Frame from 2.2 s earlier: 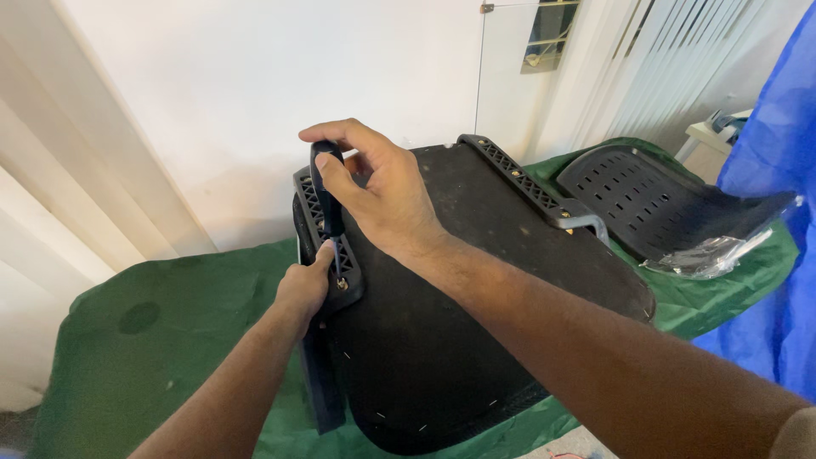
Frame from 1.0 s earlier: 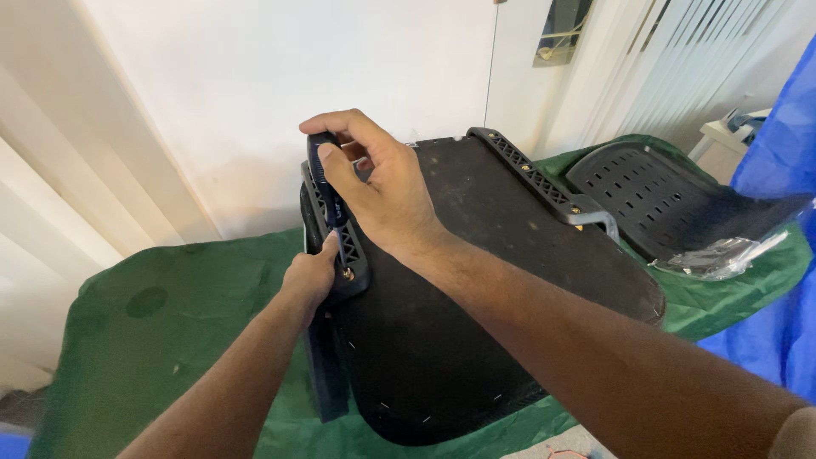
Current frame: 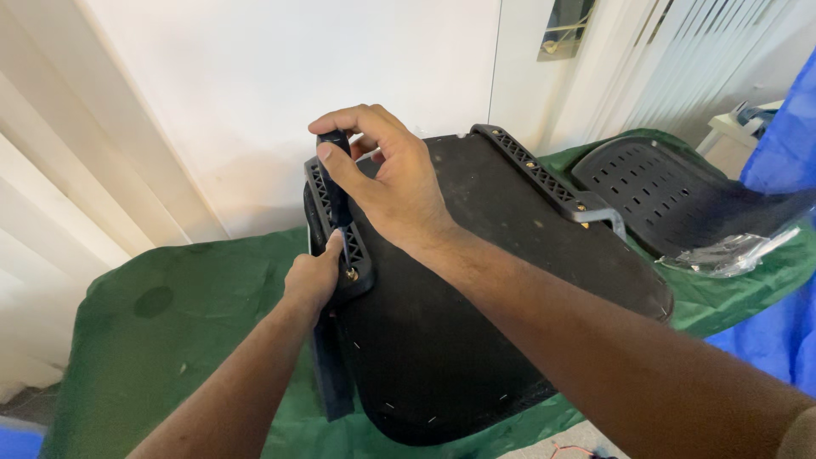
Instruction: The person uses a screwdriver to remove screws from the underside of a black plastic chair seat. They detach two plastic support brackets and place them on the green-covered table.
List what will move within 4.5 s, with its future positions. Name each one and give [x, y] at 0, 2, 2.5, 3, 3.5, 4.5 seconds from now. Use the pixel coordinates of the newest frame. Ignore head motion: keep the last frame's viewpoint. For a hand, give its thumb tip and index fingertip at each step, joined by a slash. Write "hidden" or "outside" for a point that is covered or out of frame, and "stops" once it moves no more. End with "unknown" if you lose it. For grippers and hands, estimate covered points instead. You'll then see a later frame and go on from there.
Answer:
black-handled screwdriver: [339, 201] hidden [372, 217] [372, 214] [370, 216] [335, 200]
brass screw: [352, 274] [365, 271] [377, 281] [381, 275] [378, 277] [318, 295]
left hand: [339, 230]/[318, 263] [363, 281]/[359, 268] [370, 281]/[366, 268] [372, 280]/[371, 268] [366, 280]/[364, 272] [317, 296]/[325, 288]

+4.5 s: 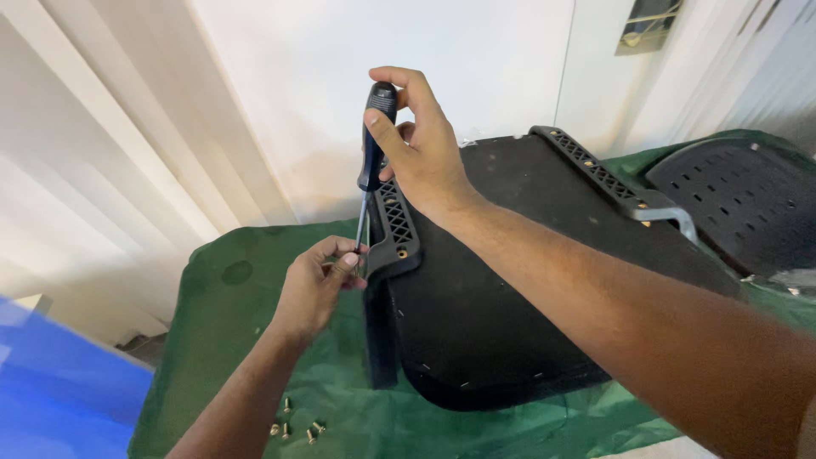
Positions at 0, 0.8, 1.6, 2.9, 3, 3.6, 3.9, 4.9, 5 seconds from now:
black-handled screwdriver: [371, 166] [268, 322] [286, 342] [557, 198] [566, 188] [635, 132] [625, 126] [629, 131] [627, 133]
brass screw: [357, 259] [245, 361] [251, 394] hidden hidden hidden hidden hidden hidden
brass screw: [641, 205] [641, 205] [641, 205] [641, 205] [641, 205] [641, 205] [641, 205] [640, 180] [638, 181]
left hand: [356, 259]/[365, 254] [246, 368]/[249, 358] [249, 379]/[247, 379] [523, 238]/[521, 237] [529, 244]/[528, 242] [579, 228]/[568, 211] [595, 213]/[573, 185] [588, 207]/[567, 187] [589, 208]/[566, 188]
right hand: [367, 119]/[374, 77] [256, 279]/[275, 264] [286, 302]/[304, 292] [561, 145]/[567, 133] [573, 136]/[579, 121] [626, 97]/[633, 72] [617, 96]/[619, 71] [622, 111]/[613, 90] [620, 112]/[611, 92]

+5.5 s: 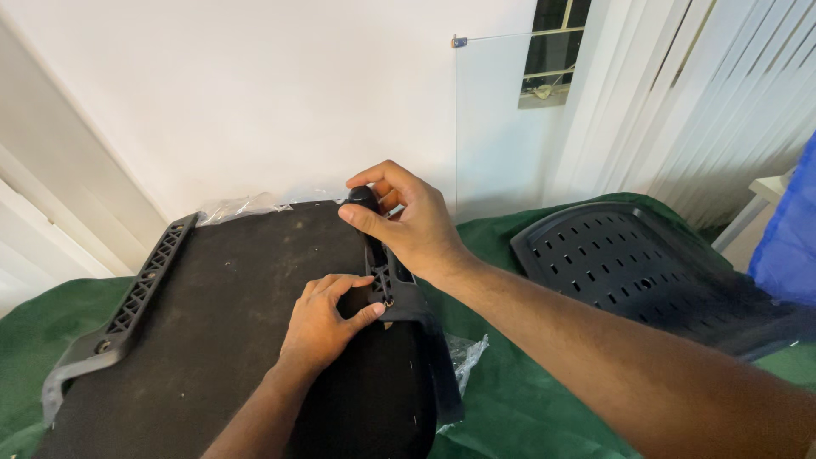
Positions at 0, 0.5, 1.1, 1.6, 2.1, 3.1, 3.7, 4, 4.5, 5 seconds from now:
right hand: [344, 215]/[353, 192] [349, 212]/[356, 190] [336, 203]/[330, 211] [348, 184]/[368, 226] [364, 171]/[371, 221] [359, 200]/[341, 188] [351, 209]/[358, 194] [363, 201]/[350, 182] [356, 202]/[363, 187] [352, 196]/[345, 190]

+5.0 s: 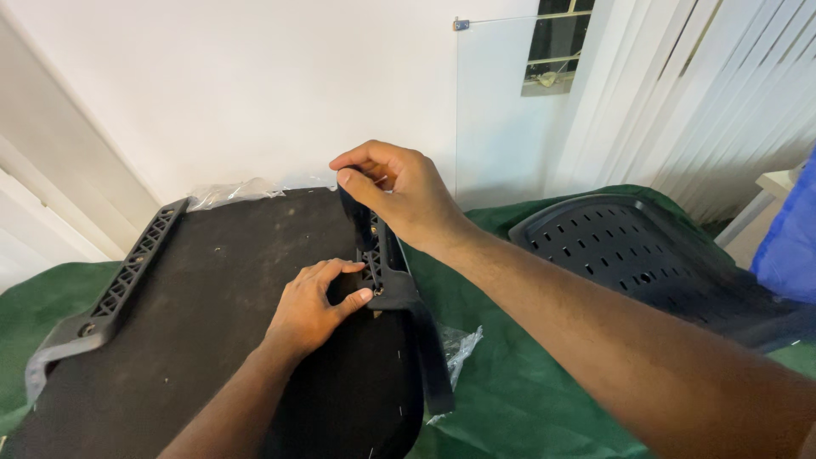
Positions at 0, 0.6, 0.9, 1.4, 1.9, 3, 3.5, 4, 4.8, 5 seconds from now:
right hand: [338, 179]/[332, 174] [342, 178]/[338, 167] [339, 175]/[346, 174] [340, 175]/[345, 166] [358, 168]/[344, 155] [350, 175]/[342, 164] [353, 177]/[341, 170] [354, 177]/[346, 165] [347, 171]/[346, 168] [355, 170]/[351, 162]

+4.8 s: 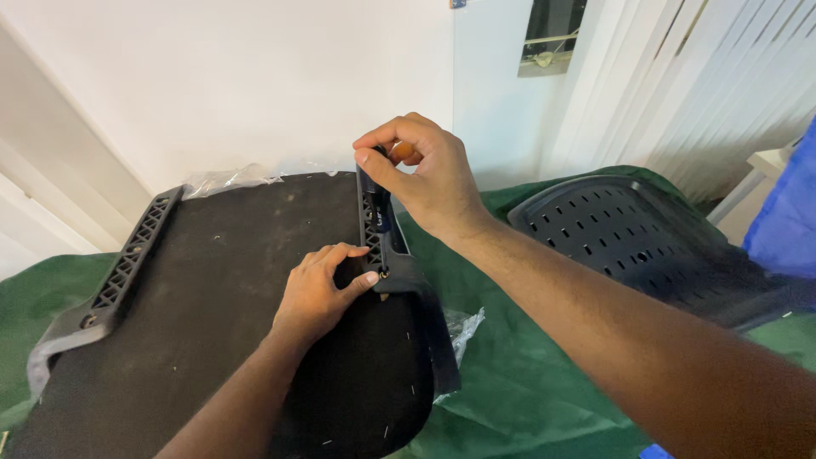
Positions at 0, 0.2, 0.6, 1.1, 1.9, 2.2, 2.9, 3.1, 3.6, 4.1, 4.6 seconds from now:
right hand: [362, 156]/[360, 152] [370, 155]/[364, 146] [355, 158]/[360, 151] [349, 155]/[351, 147] [353, 156]/[359, 143] [361, 154]/[357, 145] [357, 154]/[359, 142] [355, 153]/[351, 143] [354, 152]/[355, 150] [351, 154]/[352, 148] [344, 159]/[358, 149]

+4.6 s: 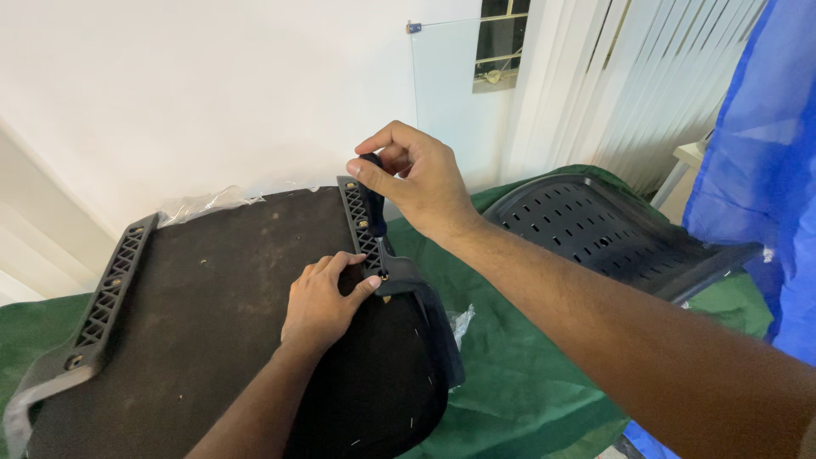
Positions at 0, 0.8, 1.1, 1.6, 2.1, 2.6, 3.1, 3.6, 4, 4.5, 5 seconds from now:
black-handled screwdriver: [376, 213] [379, 212] [382, 215] [383, 220] [385, 212] [392, 211] [387, 213] [387, 213] [389, 209] stops
brass screw: [384, 277] [391, 272] [397, 271] stops
right hand: [350, 167]/[360, 158] [352, 176]/[356, 162] [352, 182]/[356, 170] [365, 183]/[343, 167] [374, 172]/[362, 154] [370, 171]/[371, 161] [357, 177]/[352, 166] [362, 174]/[357, 164] [374, 164]/[361, 157] [377, 161]/[366, 154] [378, 163]/[373, 158]

